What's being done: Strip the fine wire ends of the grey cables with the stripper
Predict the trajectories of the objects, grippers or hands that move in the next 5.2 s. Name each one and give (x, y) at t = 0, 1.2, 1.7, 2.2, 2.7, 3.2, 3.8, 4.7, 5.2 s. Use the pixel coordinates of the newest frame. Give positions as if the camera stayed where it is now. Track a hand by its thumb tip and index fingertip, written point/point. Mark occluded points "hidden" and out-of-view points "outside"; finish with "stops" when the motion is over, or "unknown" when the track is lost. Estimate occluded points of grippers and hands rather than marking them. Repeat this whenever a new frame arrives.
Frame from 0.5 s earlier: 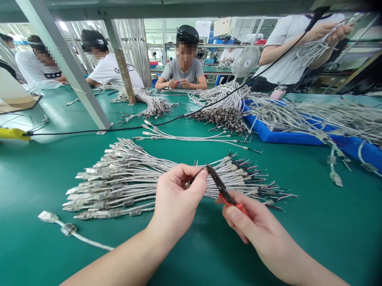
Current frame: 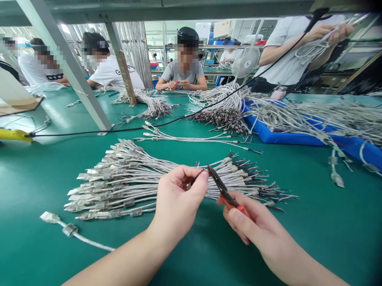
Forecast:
red-handled wire stripper: (229, 199) (233, 190) (258, 179) (232, 206) (282, 191) (275, 201) (266, 202) (289, 169) (265, 192)
grey USB cable: (111, 249) (103, 249) (108, 246) (103, 247) (131, 243) (132, 240) (129, 242) stops
left hand: (208, 169)/(207, 177) (209, 167)/(207, 171) (203, 164)/(203, 171) (196, 157)/(198, 171) (236, 198)/(225, 215) (236, 206)/(228, 218) (237, 207)/(224, 220) (227, 191)/(214, 207) (234, 194)/(231, 207)
right hand: (226, 203)/(218, 205) (229, 198)/(220, 192) (249, 183)/(247, 164) (230, 217)/(223, 185) (250, 195)/(246, 192) (245, 206)/(245, 203) (242, 210)/(240, 199) (257, 174)/(260, 167) (243, 197)/(241, 196)

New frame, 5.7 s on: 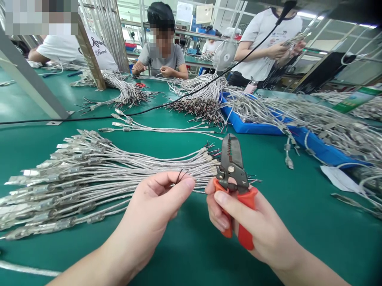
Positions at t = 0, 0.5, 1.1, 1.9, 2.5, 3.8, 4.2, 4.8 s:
red-handled wire stripper: (233, 183) (215, 202) (213, 202) (209, 204) (209, 203) (247, 170) (228, 184) (220, 209)
grey USB cable: (60, 274) (66, 271) (66, 268) (68, 270) (66, 271) (43, 279) (26, 284) (29, 278)
left hand: (195, 176)/(190, 192) (187, 176)/(190, 174) (183, 170)/(188, 177) (186, 178)/(191, 176) (186, 176)/(191, 177) (179, 162)/(180, 172) (167, 151)/(170, 158) (160, 151)/(170, 153)
right hand: (215, 188)/(209, 195) (202, 210)/(195, 203) (197, 209)/(194, 204) (192, 209)/(193, 209) (193, 207)/(192, 206) (223, 186)/(224, 189) (218, 192)/(217, 187) unknown

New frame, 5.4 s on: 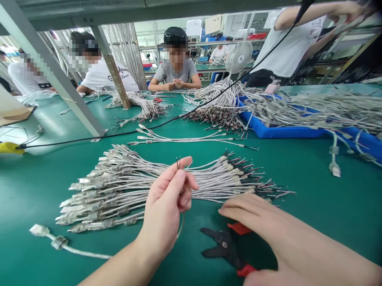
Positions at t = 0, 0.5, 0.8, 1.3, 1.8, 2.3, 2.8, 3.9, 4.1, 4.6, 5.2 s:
grey USB cable: (110, 257) (141, 259) (232, 207) (237, 210) (238, 207) (234, 205) (230, 204) (233, 207) (130, 265) (114, 265) (113, 265)
left hand: (186, 168)/(191, 160) (234, 204)/(224, 210) (240, 207)/(229, 215) (248, 214)/(250, 232) (250, 214)/(244, 240) (240, 203)/(228, 216) (239, 204)/(229, 222) (240, 211)/(246, 228) (227, 198)/(232, 213) (219, 191)/(221, 206) (218, 191)/(218, 211)
right hand: (244, 270)/(221, 217) (236, 207)/(233, 205) (238, 208)/(237, 216) (238, 202)/(241, 216) (237, 201)/(243, 220) (237, 194)/(236, 217) (233, 199)/(230, 207) (237, 198)/(233, 205) (221, 212)/(215, 217) (216, 224)/(218, 240) (217, 223)/(211, 238)

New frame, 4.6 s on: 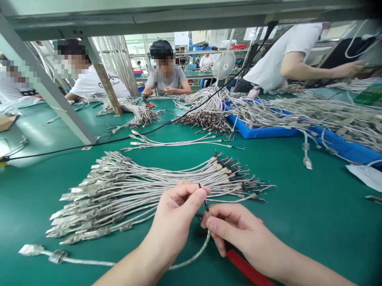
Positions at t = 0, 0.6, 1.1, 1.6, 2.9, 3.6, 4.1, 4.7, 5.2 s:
grey USB cable: (113, 265) (112, 265) (118, 267) (146, 249) (222, 203) (218, 201) (190, 202) (195, 143) (183, 143)
left hand: (207, 189)/(209, 201) (207, 189)/(206, 206) (219, 194)/(218, 199) (230, 204)/(228, 228) (236, 208)/(229, 228) (236, 209)/(228, 226) (185, 230)/(177, 234) (146, 148)/(145, 152) (187, 155)/(187, 148)
right hand: (205, 217)/(209, 234) (207, 217)/(203, 233) (214, 200)/(217, 223) (226, 193)/(222, 199) (235, 183)/(233, 194) (243, 182)/(235, 194) (316, 147)/(298, 150) (304, 134)/(299, 130) (262, 147)/(259, 148)

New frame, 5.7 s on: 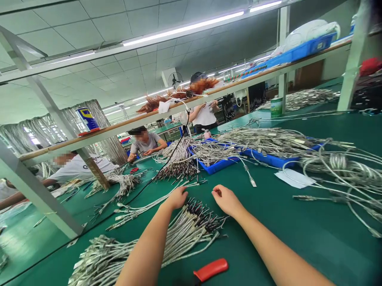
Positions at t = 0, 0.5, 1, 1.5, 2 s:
grey USB cable: hidden hidden hidden (147, 282) outside
left hand: (190, 194)/(189, 189) (126, 259)/(131, 247) outside outside outside
right hand: (210, 190)/(212, 191) (194, 206)/(192, 212) (177, 261)/(172, 267) (175, 253)/(170, 253) (174, 246)/(172, 253)

